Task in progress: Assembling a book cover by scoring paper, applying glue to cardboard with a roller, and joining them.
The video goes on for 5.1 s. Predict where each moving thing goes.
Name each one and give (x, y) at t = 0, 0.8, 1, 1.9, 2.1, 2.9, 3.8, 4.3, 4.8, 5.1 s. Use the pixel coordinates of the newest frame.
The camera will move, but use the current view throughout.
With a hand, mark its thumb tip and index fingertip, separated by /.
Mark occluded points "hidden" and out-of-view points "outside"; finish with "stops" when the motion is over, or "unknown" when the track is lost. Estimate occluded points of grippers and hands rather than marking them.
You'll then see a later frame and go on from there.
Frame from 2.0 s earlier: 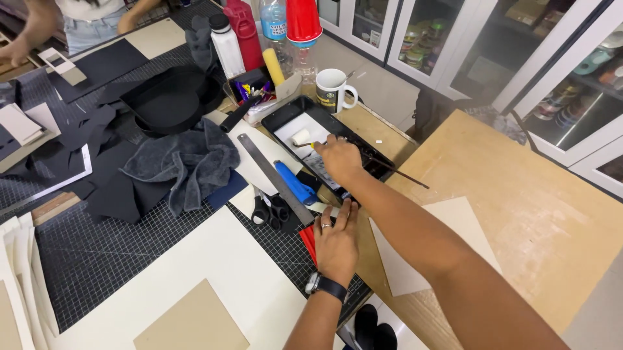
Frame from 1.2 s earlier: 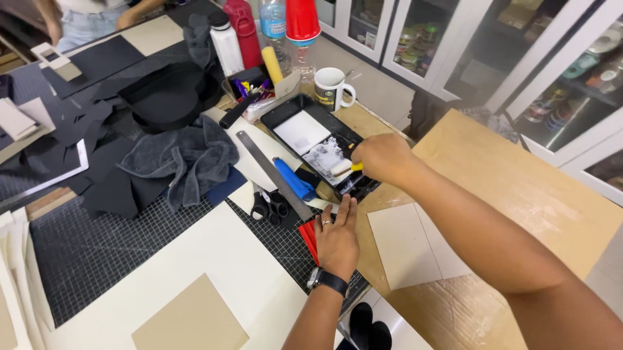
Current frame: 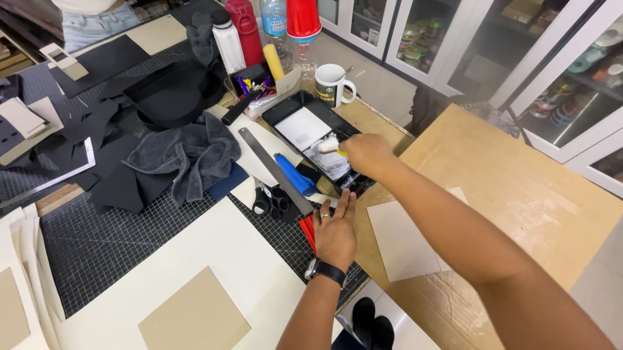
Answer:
small glue roller with yellow handle: (339, 150) (433, 185) (474, 249) (447, 255) (438, 246) (428, 275) (415, 294) (350, 172) (314, 140) (374, 164)
left hand: (344, 224)/(352, 195) (368, 249)/(364, 215) (399, 301)/(372, 239) (383, 290)/(368, 242) (384, 288)/(367, 242) (382, 289)/(365, 241) (381, 292)/(362, 242) (381, 286)/(360, 242) stops
right hand: (354, 157)/(351, 156) (448, 202)/(444, 191) (488, 267)/(477, 247) (464, 276)/(454, 265) (456, 259)/(448, 252) (445, 287)/(435, 279) (433, 308)/(423, 293) (362, 180)/(352, 168) (322, 145)/(317, 137) (389, 178)/(382, 162)

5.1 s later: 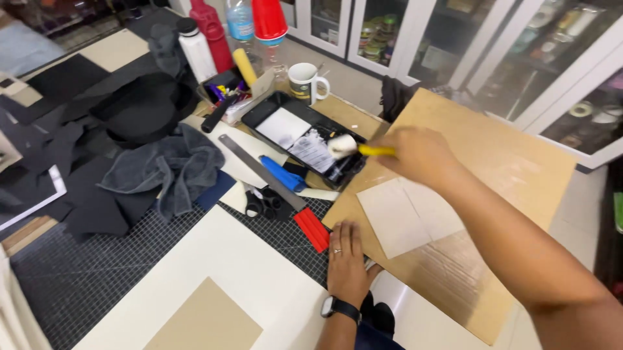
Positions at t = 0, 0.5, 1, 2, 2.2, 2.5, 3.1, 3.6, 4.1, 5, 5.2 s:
small glue roller with yellow handle: (362, 150) (406, 232) (414, 249) (423, 221) (421, 210) (425, 185) (465, 221) (485, 226) (492, 227) (450, 184) (459, 201)
right hand: (378, 161)/(369, 148) (431, 249)/(412, 231) (427, 260)/(422, 254) (438, 228)/(436, 233) (441, 222)/(436, 222) (442, 205)/(442, 204) (483, 229)/(477, 224) (501, 228)/(495, 222) (507, 226)/(500, 219) (463, 201)/(468, 197) (475, 223)/(470, 213)

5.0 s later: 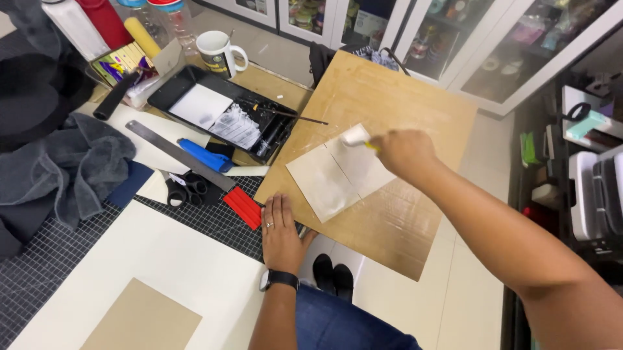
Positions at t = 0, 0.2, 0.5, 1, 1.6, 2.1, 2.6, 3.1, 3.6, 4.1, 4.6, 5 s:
small glue roller with yellow handle: (368, 143) (377, 158) (393, 195) (353, 187) (326, 164) (325, 176) (315, 173) (312, 174) (306, 169) (305, 173) (356, 219) (314, 161)
right hand: (380, 158)/(385, 154) (392, 177)/(387, 169) (407, 206)/(403, 199) (366, 197)/(362, 192) (340, 177)/(341, 171) (337, 186)/(340, 183) (328, 185)/(329, 180) (327, 187)/(326, 184) (320, 187)/(326, 187) (322, 185)/(325, 188) (371, 232)/(373, 225) (331, 177)/(327, 173)

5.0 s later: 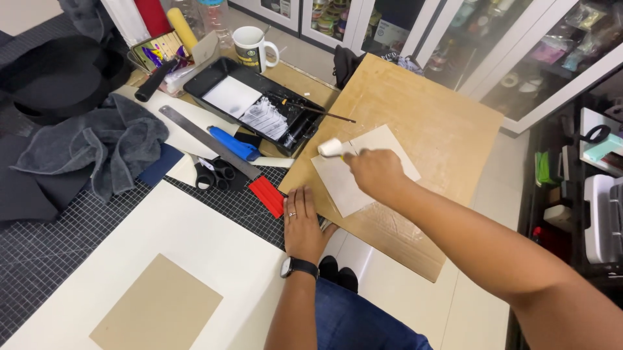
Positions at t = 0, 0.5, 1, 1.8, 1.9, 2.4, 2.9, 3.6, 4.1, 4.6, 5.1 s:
small glue roller with yellow handle: (343, 155) (387, 187) (403, 202) (396, 152) (417, 176) (425, 168) (436, 173) (386, 190) (411, 156) (440, 138) (330, 146)
right hand: (359, 171)/(355, 167) (400, 195)/(403, 191) (415, 200)/(420, 200) (411, 162)/(414, 159) (427, 176)/(430, 172) (435, 171)/(435, 164) (454, 179)/(446, 170) (415, 189)/(395, 188) (438, 154)/(417, 152) (463, 129)/(440, 131) (357, 139)/(340, 136)

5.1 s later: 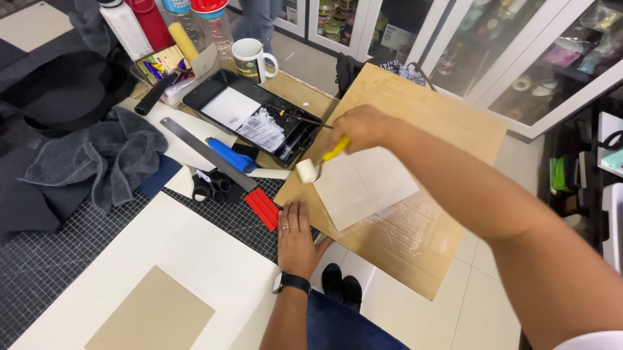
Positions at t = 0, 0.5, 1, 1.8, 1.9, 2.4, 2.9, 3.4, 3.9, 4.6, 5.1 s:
small glue roller with yellow handle: (325, 158) (344, 148) (399, 133) (416, 191) (428, 206) (412, 214) (394, 220) (379, 220) (367, 223) (354, 219) (272, 141)
right hand: (352, 152)/(335, 148) (370, 140)/(352, 135) (413, 143)/(407, 131) (430, 205)/(423, 191) (439, 210)/(433, 195) (423, 222)/(418, 208) (405, 231)/(402, 219) (392, 238)/(387, 223) (375, 243)/(381, 235) (366, 238)/(361, 221) (280, 157)/(279, 142)

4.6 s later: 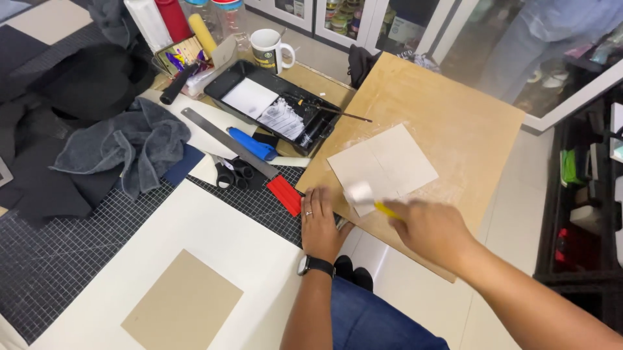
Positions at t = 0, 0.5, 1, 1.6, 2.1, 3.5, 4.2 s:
small glue roller with yellow handle: (378, 204) (293, 131) (300, 138) stops
small rectangular cardboard piece: (361, 176) (361, 176) (361, 176) (366, 181) (365, 177) (364, 206) (337, 267)
left hand: (352, 228)/(326, 189) (348, 227)/(324, 190) (349, 227)/(328, 193) (381, 211)/(345, 198) (365, 195)/(339, 193) (344, 224)/(343, 220) (309, 300)/(313, 291)
right hand: (391, 221)/(385, 206) (301, 146)/(300, 131) (407, 200)/(408, 183) (436, 213)/(433, 199) (434, 212)/(430, 199) (421, 214)/(410, 206) (357, 249)/(319, 245)

